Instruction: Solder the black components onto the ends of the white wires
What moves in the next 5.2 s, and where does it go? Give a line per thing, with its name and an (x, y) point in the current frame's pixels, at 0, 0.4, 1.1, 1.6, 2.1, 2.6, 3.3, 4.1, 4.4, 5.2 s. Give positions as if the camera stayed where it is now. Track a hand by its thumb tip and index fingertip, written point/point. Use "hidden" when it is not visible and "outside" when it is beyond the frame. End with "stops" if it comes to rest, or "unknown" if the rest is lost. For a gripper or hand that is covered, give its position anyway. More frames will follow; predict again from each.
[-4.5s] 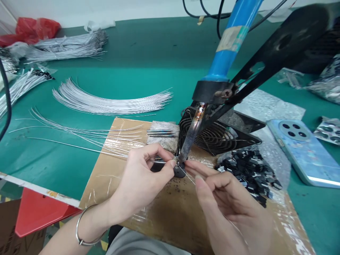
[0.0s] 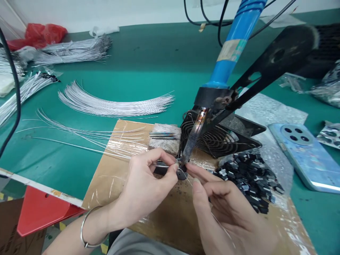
right hand: (192, 184)/(196, 200) (192, 182)/(196, 199) (192, 181)/(195, 198) (192, 180)/(195, 197) (191, 182)/(194, 198) (191, 181)/(194, 197) (190, 182)/(194, 195) stops

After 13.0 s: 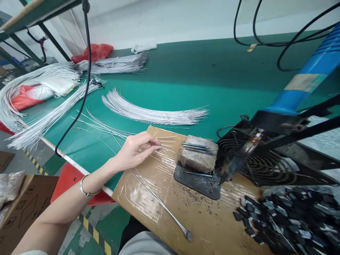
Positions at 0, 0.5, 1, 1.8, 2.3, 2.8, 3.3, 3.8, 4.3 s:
thin solder wire: hidden hidden hidden (235, 237) (233, 232) (239, 236) (244, 240) outside outside
small bunch of white wires: (123, 137) (126, 142) (132, 161) (137, 161) (140, 164) (138, 166) (141, 166) stops
left hand: (159, 148)/(160, 149) (165, 162)/(165, 165) (176, 188)/(180, 189) (182, 198)/(183, 196) (186, 208)/(198, 203) (193, 204)/(193, 212) (198, 202)/(194, 212) (199, 203)/(197, 211) (199, 198)/(199, 205)

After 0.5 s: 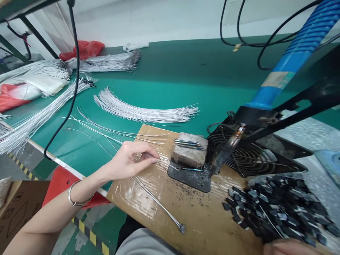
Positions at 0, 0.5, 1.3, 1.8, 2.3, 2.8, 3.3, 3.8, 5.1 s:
thin solder wire: hidden hidden (222, 225) (221, 221) (226, 225) (231, 228) (244, 244) outside (268, 245)
small bunch of white wires: (118, 142) (125, 161) (130, 160) (134, 163) (132, 165) (135, 165) (134, 164) (135, 164) (134, 160)
small black component: hidden hidden hidden hidden hidden hidden hidden (232, 200) (224, 209)
left hand: (158, 160)/(158, 162) (168, 184)/(173, 185) (174, 193)/(176, 192) (179, 203)/(189, 197) (185, 198)/(185, 206) (190, 196)/(187, 206) (191, 197)/(189, 205) (190, 192)/(191, 199) (191, 186)/(192, 193)

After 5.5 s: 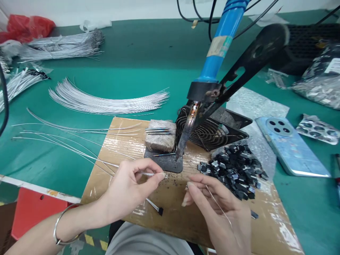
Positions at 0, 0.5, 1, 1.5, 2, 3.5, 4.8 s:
thin solder wire: (218, 205) (210, 210) (208, 212) (207, 212) (208, 212) (186, 192) (191, 177)
small bunch of white wires: (101, 161) (103, 162) (105, 162) (105, 162) (105, 161) (105, 159) (106, 149)
small black component: (188, 186) (176, 183) (172, 183) (172, 183) (172, 183) (174, 173) (176, 159)
left hand: (164, 174)/(164, 182) (166, 177)/(166, 185) (172, 181)/(169, 189) (173, 182)/(169, 190) (174, 181)/(170, 189) (171, 171)/(168, 177) (174, 158)/(173, 164)
right hand: (191, 183)/(189, 182) (180, 181)/(176, 178) (177, 183)/(173, 177) (176, 184)/(171, 178) (176, 183)/(172, 176) (191, 188)/(193, 207) (193, 168)/(197, 187)

